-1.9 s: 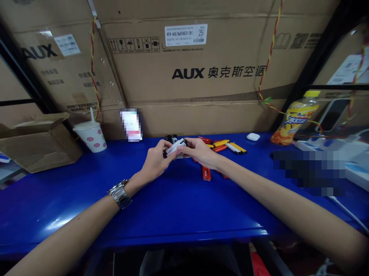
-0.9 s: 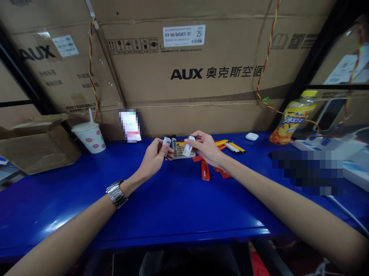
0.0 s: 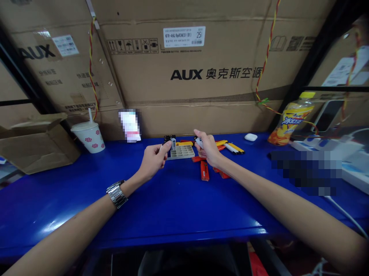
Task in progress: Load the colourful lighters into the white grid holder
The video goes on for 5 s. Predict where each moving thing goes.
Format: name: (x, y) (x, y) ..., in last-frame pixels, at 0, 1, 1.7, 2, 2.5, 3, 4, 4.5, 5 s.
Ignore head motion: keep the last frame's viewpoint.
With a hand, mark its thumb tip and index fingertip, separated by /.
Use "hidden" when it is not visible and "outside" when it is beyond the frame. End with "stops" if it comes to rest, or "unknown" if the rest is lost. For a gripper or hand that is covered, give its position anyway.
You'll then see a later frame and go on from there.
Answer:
white lighter: (199, 143) (201, 139) (177, 145) (173, 142) (173, 142) (173, 142) hidden hidden hidden
white lighter: (167, 147) (164, 150) (161, 148) (162, 147) (169, 152) (181, 142) (174, 147) stops
white lighter: (231, 148) (231, 148) (231, 148) (231, 148) (231, 148) (231, 148) (231, 148) (234, 149) (221, 145)
left hand: (172, 141)/(165, 158) (177, 149)/(165, 157) (174, 145)/(164, 153) (174, 146)/(165, 154) (173, 154)/(171, 157) (165, 151)/(165, 141) (166, 155)/(166, 140) stops
right hand: (194, 129)/(200, 146) (203, 127)/(200, 141) (178, 144)/(174, 144) (180, 144)/(176, 138) (173, 149)/(175, 148) (182, 140)/(185, 139) (196, 142)/(192, 138) (227, 149)/(231, 144) unknown

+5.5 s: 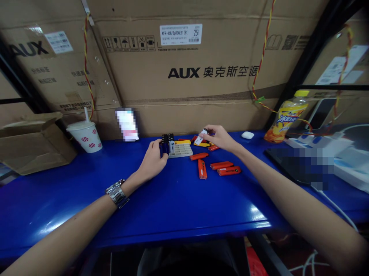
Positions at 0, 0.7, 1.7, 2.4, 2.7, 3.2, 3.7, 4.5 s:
white lighter: (201, 137) (210, 131) hidden (195, 143) (174, 148) stops
red lighter: (202, 169) (202, 169) (202, 169) (202, 169) (202, 169) (202, 169) (202, 169) (189, 167)
left hand: (164, 153)/(163, 139) (164, 153)/(163, 139) (164, 153)/(164, 139) (164, 153)/(163, 139) (164, 153)/(164, 139) (164, 153)/(165, 139) (162, 151)/(163, 135) (193, 173)/(187, 176)
right hand: (200, 135)/(203, 136) (206, 122)/(207, 131) unknown

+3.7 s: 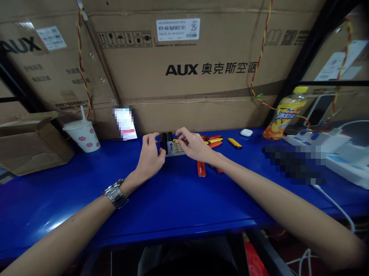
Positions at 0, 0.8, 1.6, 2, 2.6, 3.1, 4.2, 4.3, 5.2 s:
red lighter: (201, 169) (187, 165) (178, 156) (173, 149) (168, 154) (163, 150) (164, 150) (165, 150) (182, 136)
red lighter: hidden (196, 152) (196, 152) (200, 138) (201, 138) (199, 139) (175, 140) stops
left hand: (160, 149)/(161, 134) (191, 171)/(185, 174) (177, 160)/(180, 156) (174, 151)/(175, 152) (177, 153)/(168, 158) (174, 151)/(165, 154) (171, 152)/(164, 153) (171, 153)/(166, 152) (171, 152)/(165, 143)
right hand: (180, 142)/(174, 137) (202, 154)/(202, 150) (194, 150)/(194, 152) (196, 131)/(196, 136) (193, 140)/(203, 143) (189, 143)/(200, 145) (174, 136)/(177, 140) (174, 138)/(178, 140) (184, 133)/(185, 135)

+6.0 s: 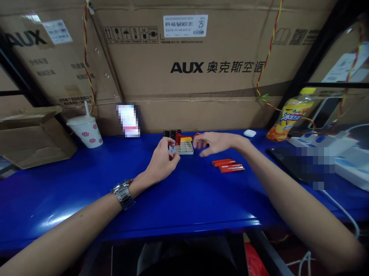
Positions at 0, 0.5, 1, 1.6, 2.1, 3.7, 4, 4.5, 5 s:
red lighter: (223, 162) (207, 159) (187, 150) (199, 156) (195, 139) hidden (196, 141) (185, 136) (179, 140)
red lighter: (232, 168) (216, 167) (189, 163) (178, 154) (173, 147) (172, 152) stops
left hand: (177, 153)/(174, 145) (178, 154)/(177, 148) (190, 162)/(185, 150) (181, 157)/(177, 154) (178, 147)/(178, 145) (182, 151)/(171, 157) (181, 152)/(171, 157) (178, 151)/(169, 155) (177, 152)/(170, 155)
right hand: (202, 155)/(196, 148) (211, 166)/(209, 161) (183, 155)/(184, 151) (198, 165)/(195, 156) (190, 148)/(193, 145) unknown

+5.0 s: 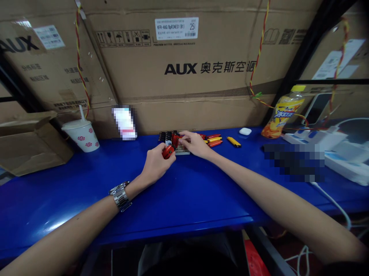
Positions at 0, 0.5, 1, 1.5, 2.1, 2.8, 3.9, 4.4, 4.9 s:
red lighter: (168, 152) (168, 152) (182, 139) (175, 143) stops
red lighter: (215, 143) (215, 143) (215, 143) (215, 143) (214, 143) (187, 133) (194, 129) (197, 134) (195, 136)
left hand: (173, 153)/(166, 156) (173, 155)/(169, 156) (172, 155)/(170, 148) (173, 155)/(171, 149) (174, 156)/(173, 152) (175, 156)/(175, 153) stops
right hand: (179, 141)/(176, 138) (172, 148)/(176, 150) (186, 134)/(189, 137) (184, 140)/(180, 137) (223, 146)/(214, 143) (187, 138)/(187, 138) (191, 133)/(197, 136) (196, 127)/(194, 134) (193, 123)/(192, 138)

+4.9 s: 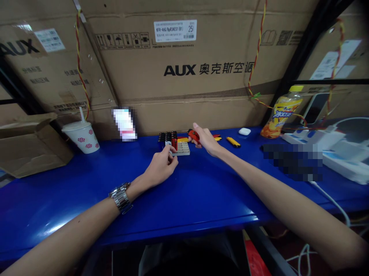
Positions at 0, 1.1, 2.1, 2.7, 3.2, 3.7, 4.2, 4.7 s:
red lighter: (194, 136) (175, 143) (174, 145) (174, 146) (174, 146) (174, 146) (174, 146) hidden
yellow lighter: (200, 141) (200, 141) (200, 141) (200, 141) (198, 141) (190, 135) (178, 151) (174, 149)
left hand: (177, 158)/(177, 154) (176, 157)/(177, 154) (181, 164)/(181, 167) (182, 166)/(182, 170) (182, 167)/(183, 169) (176, 154)/(177, 149) (178, 156)/(180, 151) (177, 153)/(174, 156)
right hand: (192, 124)/(191, 138) (179, 143)/(177, 140) (175, 149)/(179, 152) (174, 149)/(179, 155) (198, 141)/(198, 139) (192, 133)/(191, 138) (191, 130)/(192, 138) (217, 143)/(212, 138)

